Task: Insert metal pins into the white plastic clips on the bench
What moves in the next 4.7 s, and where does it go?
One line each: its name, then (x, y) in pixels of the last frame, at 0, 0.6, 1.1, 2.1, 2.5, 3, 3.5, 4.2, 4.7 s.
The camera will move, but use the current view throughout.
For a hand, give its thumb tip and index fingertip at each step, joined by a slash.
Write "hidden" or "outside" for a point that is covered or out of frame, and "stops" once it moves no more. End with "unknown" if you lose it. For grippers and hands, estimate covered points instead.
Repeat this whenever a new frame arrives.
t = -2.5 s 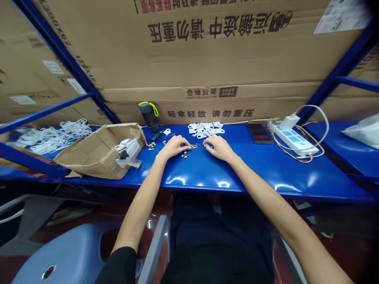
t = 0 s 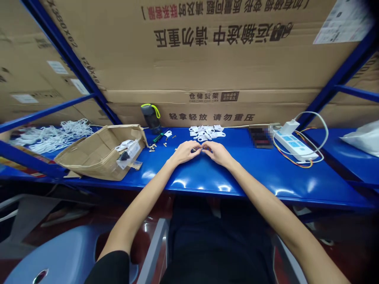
small white plastic clip: (201, 149) (201, 148) (211, 149) hidden hidden hidden hidden hidden hidden
small brass metal pin: hidden hidden hidden (201, 154) (205, 153) (204, 151) (197, 148) stops
left hand: (201, 150)/(202, 151) (200, 150)/(199, 152) (192, 147)/(190, 149) (202, 156)/(202, 156) (204, 153)/(204, 153) (204, 151)/(203, 152) (195, 148)/(194, 149) (181, 158)/(179, 157) (184, 157)/(183, 159)
right hand: (203, 151)/(201, 150) (203, 150)/(201, 150) (212, 149)/(212, 148) (205, 155)/(203, 154) (207, 152)/(207, 153) (205, 152)/(206, 152) (212, 147)/(213, 148) (211, 146)/(209, 147) (247, 135)/(246, 134)

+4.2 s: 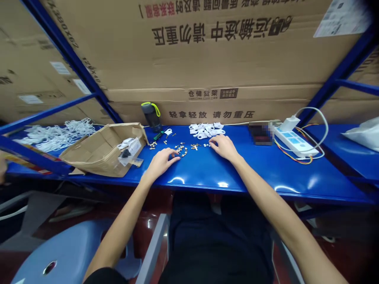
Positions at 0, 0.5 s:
right hand: (210, 143)/(209, 144) (246, 133)/(245, 132)

